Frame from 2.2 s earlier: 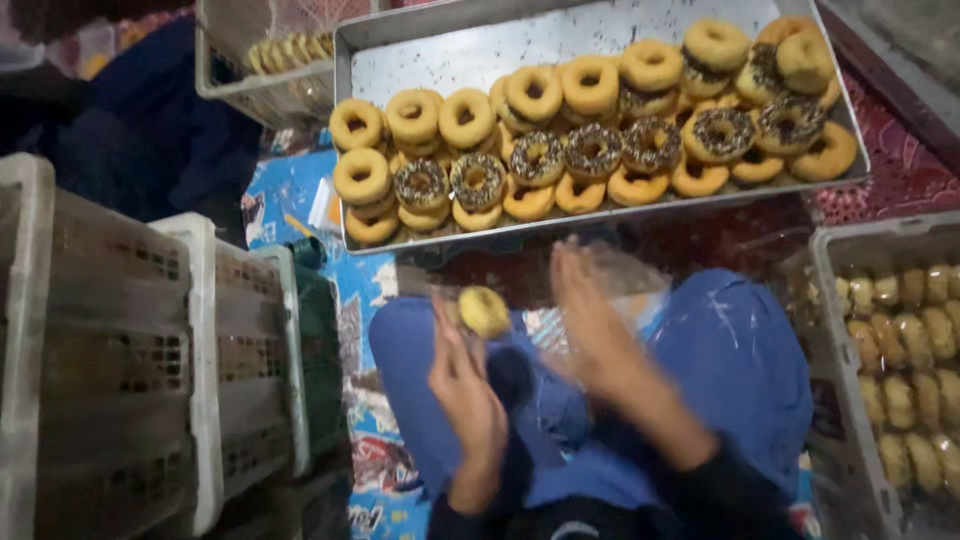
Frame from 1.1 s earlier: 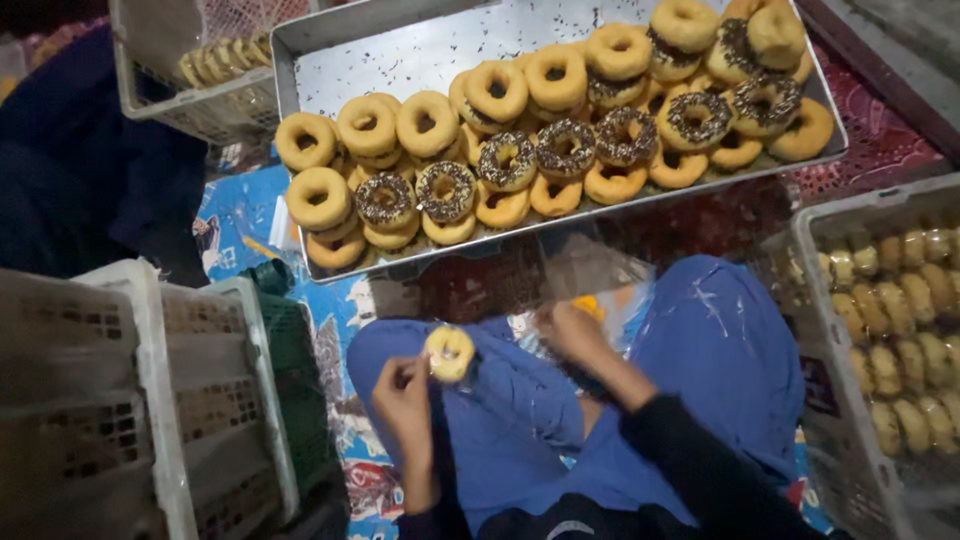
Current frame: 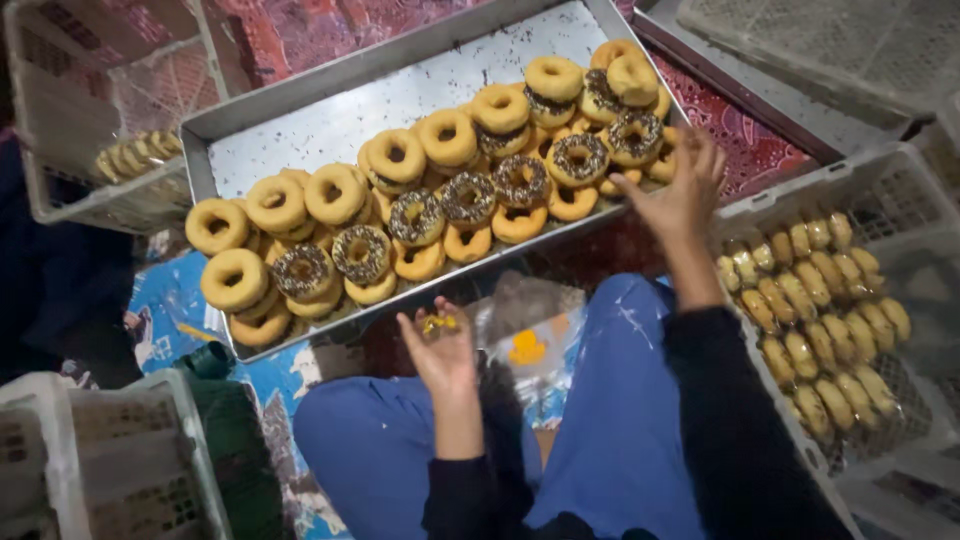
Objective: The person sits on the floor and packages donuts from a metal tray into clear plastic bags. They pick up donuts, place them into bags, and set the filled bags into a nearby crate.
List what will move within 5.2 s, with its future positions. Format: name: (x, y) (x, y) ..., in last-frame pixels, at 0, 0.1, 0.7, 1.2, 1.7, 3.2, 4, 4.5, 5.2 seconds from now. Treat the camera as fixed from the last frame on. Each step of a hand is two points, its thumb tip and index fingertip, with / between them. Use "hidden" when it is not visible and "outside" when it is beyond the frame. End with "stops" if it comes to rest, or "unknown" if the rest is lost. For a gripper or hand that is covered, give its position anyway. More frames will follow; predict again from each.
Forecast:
chocolate sprinkle donut: (633, 137) (635, 143) (472, 349) (420, 360) (509, 478) (373, 405) (390, 387) (401, 375) (401, 375)
clear plastic bag with yellow logo: (439, 324) (427, 330) (436, 351) (423, 375) (500, 487) (368, 411) (388, 389) (401, 375) (401, 375)
clear plastic bag with yellow logo: hidden hidden hidden hidden hidden hidden (518, 324) (496, 328) (266, 443)
left hand: (399, 322)/(421, 316) (394, 328)/(416, 318) (407, 360)/(418, 314) (429, 368)/(428, 315) (484, 423)/(495, 420) (340, 430)/(342, 429) (422, 354)/(413, 355) (540, 390)/(550, 374) (227, 453)/(249, 438)
right hand: (606, 185)/(657, 149) (620, 166)/(668, 133) (491, 384)/(493, 340) (478, 391)/(489, 374) (472, 450)/(451, 426) (424, 394)/(421, 397) (515, 333)/(517, 335) (525, 382)/(509, 354) (178, 328)/(139, 279)

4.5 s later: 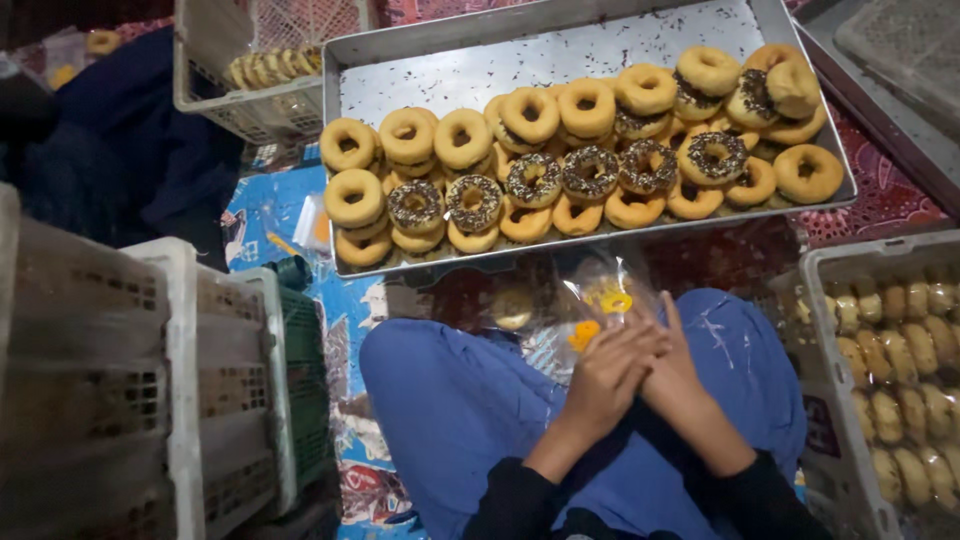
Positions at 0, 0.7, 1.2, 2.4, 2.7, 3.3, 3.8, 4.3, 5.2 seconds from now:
chocolate sprinkle donut: (354, 197) (335, 194) (444, 307) (453, 365) (458, 373) (498, 367) (566, 412) (588, 454) (527, 351)
clear plastic bag with yellow logo: (605, 297) (350, 354) (352, 320) (415, 362) (435, 366) (490, 365) (567, 414) (588, 454) (527, 351)
left hand: (646, 365)/(658, 352) (318, 353)/(338, 346) (314, 326)/(334, 292) (405, 400)/(465, 324) (395, 375)/(415, 283) (462, 337)/(485, 313) (576, 414)/(568, 387) (561, 410)/(568, 410) (468, 370)/(453, 333)
right hand: (617, 357)/(608, 326) (326, 221)/(307, 166) (461, 329)/(464, 278) (507, 376)/(498, 344) (506, 386)/(511, 359) (543, 410)/(527, 405) (573, 406)/(572, 378) (601, 431)/(566, 398) (501, 373)/(520, 301)

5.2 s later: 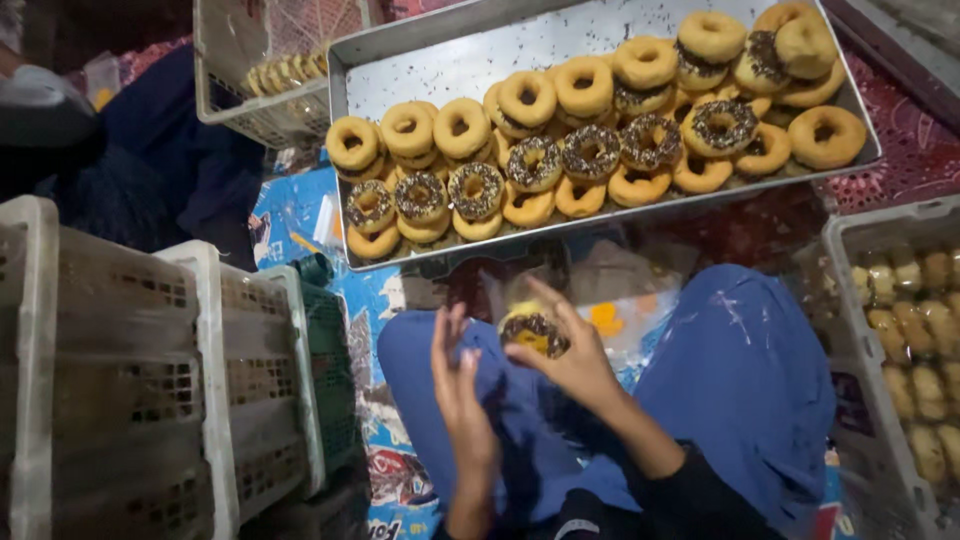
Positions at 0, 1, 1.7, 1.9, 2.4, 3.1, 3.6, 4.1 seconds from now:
chocolate sprinkle donut: (533, 332) (479, 350) (523, 293) stops
chocolate sprinkle donut: (370, 204) (370, 204) (370, 204) (370, 204) (370, 204) (370, 204) (350, 201) (421, 322)
clear plastic bag with yellow logo: (533, 332) (479, 353) (522, 294) stops
clear plastic bag with yellow logo: hidden hidden (609, 303) (593, 359) (587, 373) (505, 270) (324, 339) (409, 319)
left hand: (473, 349)/(460, 316) (458, 346)/(450, 355) (553, 292)/(582, 306) (567, 278)/(618, 296) (540, 334)/(573, 331) (407, 362)/(394, 297) (291, 345)/(309, 330) (384, 328)/(388, 289)
right hand: (508, 354)/(526, 285) (568, 354)/(575, 350) (643, 299)/(650, 290) (634, 389)/(616, 366) (627, 437)/(609, 384) (474, 342)/(468, 276) (347, 233)/(338, 170) (432, 353)/(445, 258)

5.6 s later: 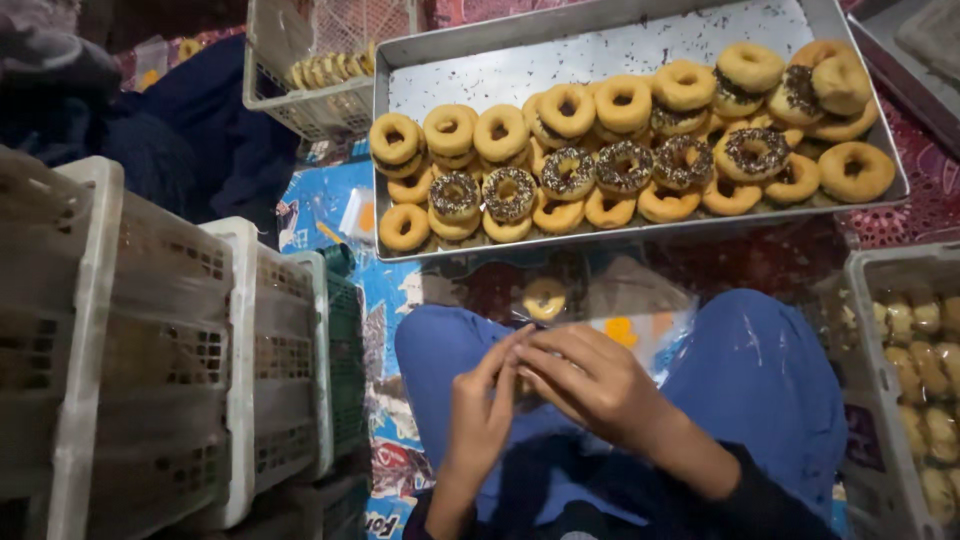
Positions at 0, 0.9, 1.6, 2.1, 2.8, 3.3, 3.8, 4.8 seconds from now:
golden donut in clear wrapper: hidden hidden hidden hidden (727, 430) outside hidden hidden
chocolate sprinkle donut: hidden hidden hidden hidden (731, 409) outside hidden hidden
chocolate sprinkle donut: (528, 381) (544, 336) (473, 346) (548, 309) (723, 383) outside hidden hidden
clear plastic bag with yellow logo: hidden hidden hidden hidden (731, 409) outside hidden hidden
clear plastic bag with yellow logo: (528, 381) (545, 332) (474, 349) (546, 309) (732, 382) outside hidden hidden
left hand: (514, 359)/(521, 333) (510, 377)/(470, 329) (451, 369)/(447, 372) (531, 311)/(514, 304) (734, 446)/(692, 334) (688, 370)/(661, 302) (510, 340)/(496, 322) (646, 345)/(651, 322)
right hand: (539, 379)/(536, 353) (525, 374)/(559, 289) (511, 372)/(505, 373) (547, 309)/(567, 306) (701, 438)/(740, 357) outside (904, 360)/(926, 354) (629, 343)/(634, 320)

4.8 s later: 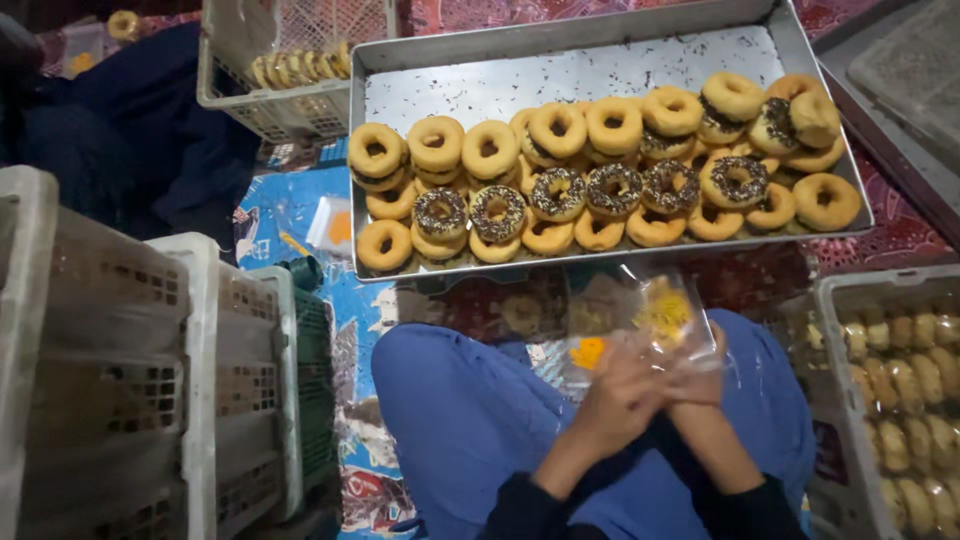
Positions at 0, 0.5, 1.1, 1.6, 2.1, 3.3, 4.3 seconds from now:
chocolate sprinkle donut: (439, 213) (439, 213) (439, 213) (439, 213) (481, 352) (503, 425) (498, 424)
clear plastic bag with yellow logo: (663, 315) (549, 315) (595, 359) (365, 340) (464, 349) (505, 422) (500, 423)
left hand: (647, 375)/(651, 351) (504, 327)/(493, 295) (557, 325)/(556, 302) (320, 346)/(350, 323) (417, 347)/(430, 305) (473, 387)/(495, 367) (467, 394)/(470, 357)
right hand: (621, 366)/(625, 342) (529, 378)/(522, 332) (622, 362)/(618, 322) (428, 236)/(463, 183) (479, 385)/(498, 337) (645, 303)/(649, 304) (658, 314)/(677, 292)

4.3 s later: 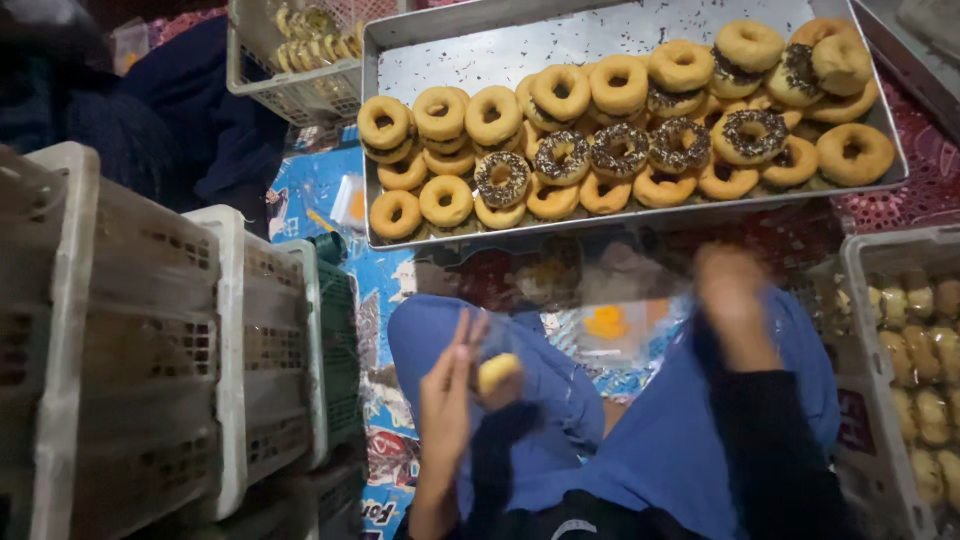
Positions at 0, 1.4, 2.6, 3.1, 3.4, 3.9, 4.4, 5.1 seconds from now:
chocolate sprinkle donut: (499, 380) (480, 337) hidden hidden hidden hidden hidden hidden
chocolate sprinkle donut: (501, 179) (501, 179) (501, 179) (501, 179) (501, 179) (501, 179) (501, 179) (531, 292)
clear plastic bag with yellow logo: (499, 376) (481, 341) hidden hidden hidden hidden hidden hidden
clear plastic bag with yellow logo: hidden hidden (602, 330) (579, 348) (556, 341) (565, 330) (439, 266) (514, 279)
left hand: (466, 348)/(471, 315) (460, 338)/(455, 348) (587, 311)/(604, 317) (541, 311)/(550, 304) (544, 317)/(564, 328) (544, 305)/(551, 289) (403, 264)/(415, 252) (473, 275)/(480, 246)
right hand: (659, 272)/(678, 249) (552, 304)/(561, 311) (604, 333)/(603, 312) (586, 351)/(586, 323) (555, 354)/(556, 325) (571, 348)/(561, 326) (486, 283)/(487, 230) (534, 317)/(573, 228)

